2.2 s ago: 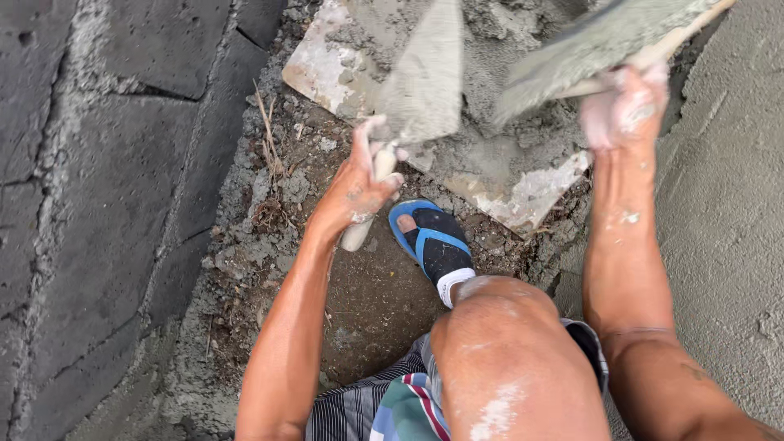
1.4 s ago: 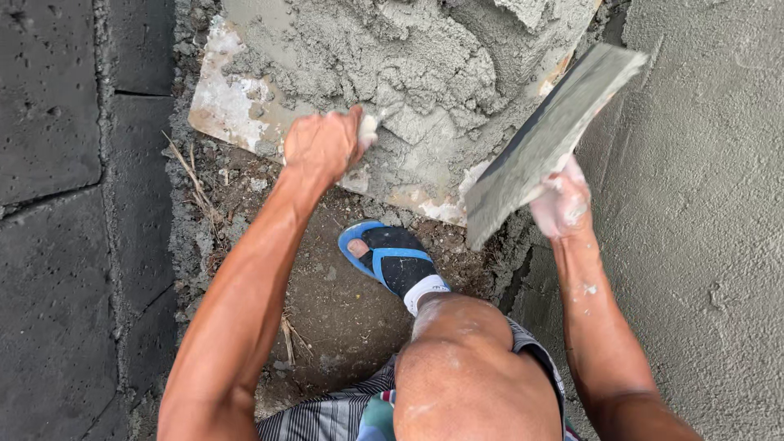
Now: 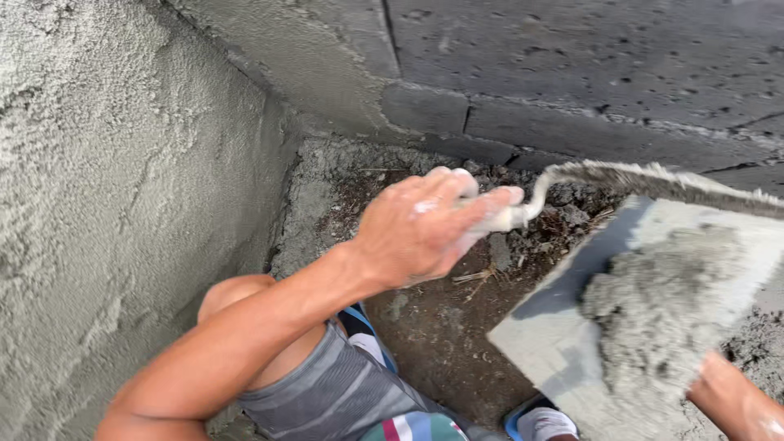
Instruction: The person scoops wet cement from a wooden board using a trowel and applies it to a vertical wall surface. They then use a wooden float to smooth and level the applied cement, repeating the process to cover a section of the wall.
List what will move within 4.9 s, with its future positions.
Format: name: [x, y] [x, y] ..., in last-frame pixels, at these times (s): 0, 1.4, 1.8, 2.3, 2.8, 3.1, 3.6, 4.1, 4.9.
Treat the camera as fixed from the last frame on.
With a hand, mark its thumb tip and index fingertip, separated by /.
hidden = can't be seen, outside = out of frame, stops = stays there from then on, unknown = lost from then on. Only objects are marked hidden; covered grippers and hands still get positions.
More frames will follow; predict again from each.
pointed metal trowel with wooden handle: [612, 179] [326, 222] [329, 241] [336, 250] [354, 253] [365, 262] [538, 283] [714, 345] [737, 425]
rectangular wooden plastering float: [655, 312] [403, 153] [394, 138] [361, 99] [292, 67] [425, 143] [690, 429] outside outside
left hand: [471, 231]/[512, 192] [256, 266]/[257, 245] [259, 280]/[260, 265] [276, 284]/[274, 266] [296, 279]/[299, 257] [317, 253]/[331, 230] [487, 279]/[492, 260] [651, 332]/[657, 319] [677, 415]/[688, 402]
right hand: [660, 284]/[632, 259] [395, 161]/[398, 161] [387, 156]/[387, 147] [356, 127]/[355, 109] [325, 89]/[315, 65] [546, 192]/[505, 146] [702, 440]/[682, 394] outside outside

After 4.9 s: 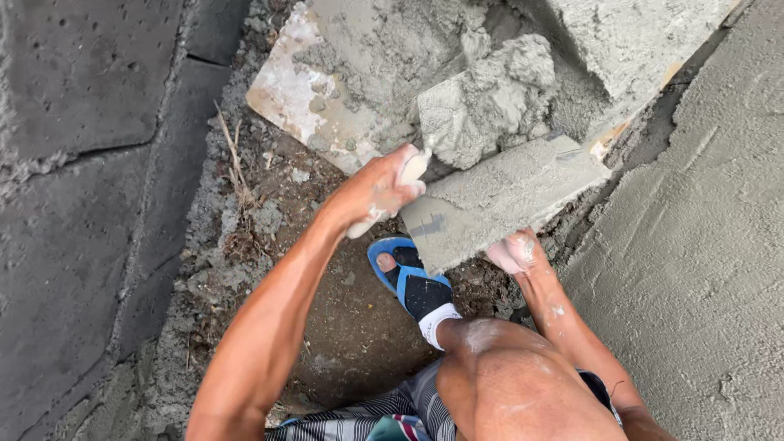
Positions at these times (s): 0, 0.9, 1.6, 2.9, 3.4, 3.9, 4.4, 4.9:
pointed metal trowel with wooden handle: [453, 123] outside outside outside outside outside outside outside
rectangular wooden plastering float: [505, 202] [301, 224] [196, 337] outside outside outside outside [123, 412]
left hand: [427, 190]/[422, 163] outside outside outside outside outside outside outside
right hand: [495, 220]/[484, 195] [249, 225]/[233, 208] [184, 343]/[179, 335] outside outside outside outside [119, 425]/[119, 422]

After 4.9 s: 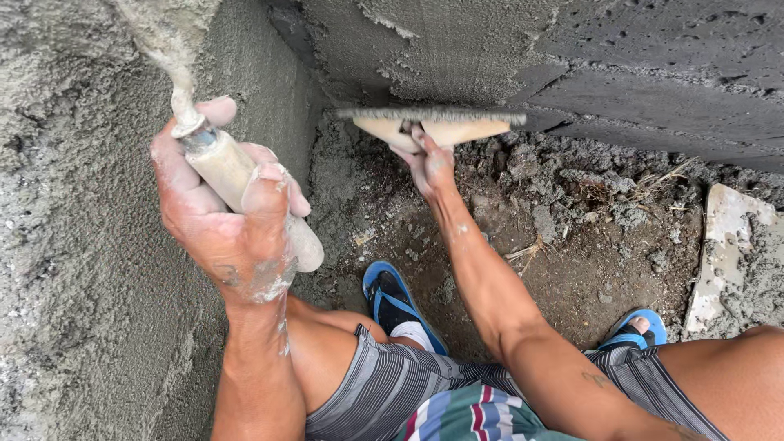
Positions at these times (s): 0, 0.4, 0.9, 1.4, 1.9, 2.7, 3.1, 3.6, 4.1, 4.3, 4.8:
pointed metal trowel with wooden handle: [172, 61] [176, 68] [174, 83] [146, 79] [179, 74] [224, 74] [226, 77] [222, 87] [185, 91] [128, 123] [201, 90]
rectangular wooden plastering float: [431, 123] [413, 60] [448, 17] [463, 110] [469, 153] [438, 112] [431, 92] [422, 50] [405, 40] [584, 87] [423, 146]
left hand: [266, 160]/[224, 120] [266, 160]/[222, 118] [268, 176]/[225, 134] [259, 176]/[213, 134] [279, 186]/[230, 141] [304, 190]/[259, 143] [306, 192]/[263, 144] [306, 192]/[264, 151] [287, 203]/[235, 161] [269, 213]/[197, 173] [298, 202]/[239, 155]
right hand: [414, 120]/[411, 117] [389, 75]/[392, 61] [394, 2]/outside [557, 53]/[558, 32] [456, 153]/[459, 147] [420, 111]/[420, 107] [411, 106]/[414, 94] [406, 59]/[407, 33] [486, 6]/[446, 12] [612, 133]/[610, 103] [417, 140]/[410, 141]

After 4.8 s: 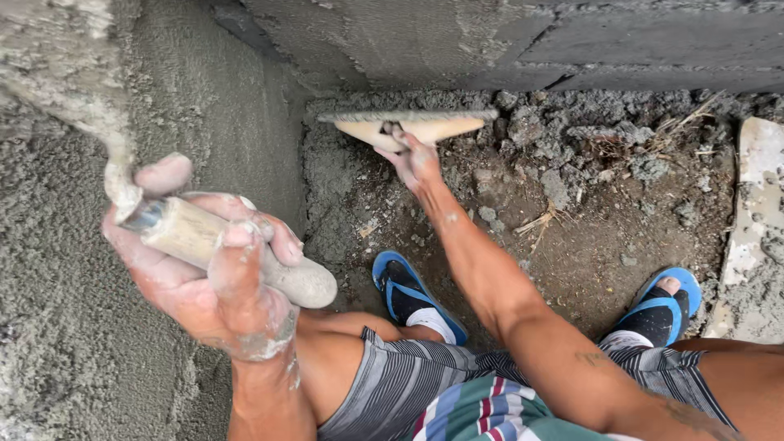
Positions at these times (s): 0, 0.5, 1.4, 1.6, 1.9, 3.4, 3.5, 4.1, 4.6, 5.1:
pointed metal trowel with wooden handle: [92, 116] [92, 121] [91, 123] [45, 140] [59, 121] [779, 314] [779, 319] outside outside [682, 167]
rectangular wooden plastering float: [408, 124] [380, 75] outside hidden hidden [709, 404] [712, 398] [736, 363] outside [654, 218]
left hand: [232, 223]/[167, 178] [227, 227]/[177, 180] [237, 233]/[189, 178] [215, 243]/[160, 194] [221, 211]/[151, 167] [768, 299]/[757, 289] [760, 302]/[758, 290] outside [765, 252]/outside [523, 192]/[578, 158]
right hand: [401, 119]/[393, 121] [363, 81]/[363, 73] outside unknown

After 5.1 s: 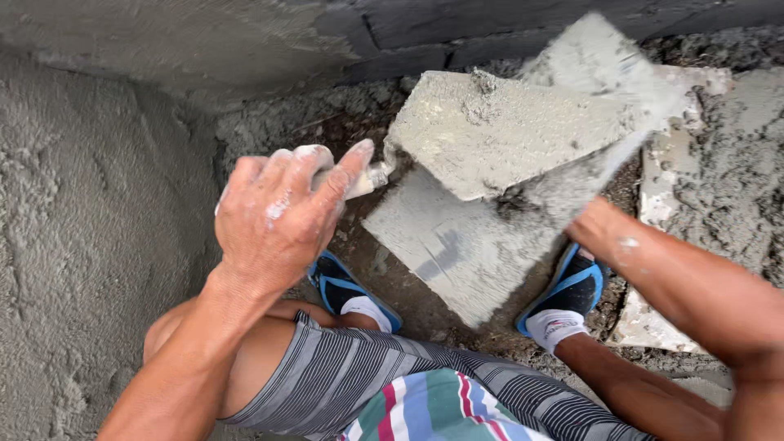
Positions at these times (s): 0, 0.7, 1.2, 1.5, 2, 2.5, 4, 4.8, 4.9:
pointed metal trowel with wooden handle: [472, 137] outside outside outside outside outside [126, 115] [597, 225] [622, 252]
rectangular wooden plastering float: [527, 184] [367, 122] [358, 105] [346, 102] [332, 95] [323, 88] [383, 88] [634, 344] [632, 359]
left hand: [335, 184]/[362, 145] [81, 238]/[74, 224] [35, 263]/[74, 258] [39, 229]/[84, 240] [116, 224]/[61, 206] [120, 218]/[72, 217] [187, 261]/[155, 186] [560, 207]/[548, 187] [592, 231]/[580, 213]
right hand: [538, 128]/[511, 105] [360, 111]/[346, 106] [344, 108]/[341, 105] [331, 110]/[330, 103] [322, 104]/[321, 96] [314, 107]/[314, 90] [391, 152]/[374, 139] [634, 341]/[617, 315] [634, 357]/[614, 331]

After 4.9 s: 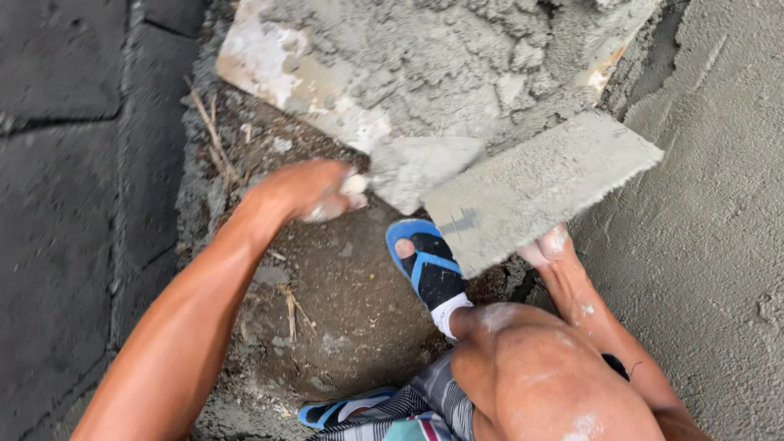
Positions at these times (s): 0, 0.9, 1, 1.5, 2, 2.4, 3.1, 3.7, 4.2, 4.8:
pointed metal trowel with wooden handle: [404, 174] [467, 68] [467, 60] [443, 78] [213, 271] outside outside outside outside outside
rectangular wooden plastering float: [541, 192] [552, 202] [542, 195] [496, 146] [343, 176] [203, 290] [208, 326] [149, 336] [75, 415] outside
left hand: [359, 208]/[344, 200] [453, 115]/[441, 102] [450, 114]/[440, 99] [395, 207]/[383, 145] [230, 382]/[196, 349] outside outside outside outside outside
right hand: [535, 197]/[511, 183] [550, 221]/[528, 195] [545, 213]/[523, 194] [497, 144]/[464, 134] [322, 174]/[290, 165] [150, 293]/[128, 275] [200, 337]/[192, 327] [157, 343]/[158, 342] [91, 438]/[87, 409] outside

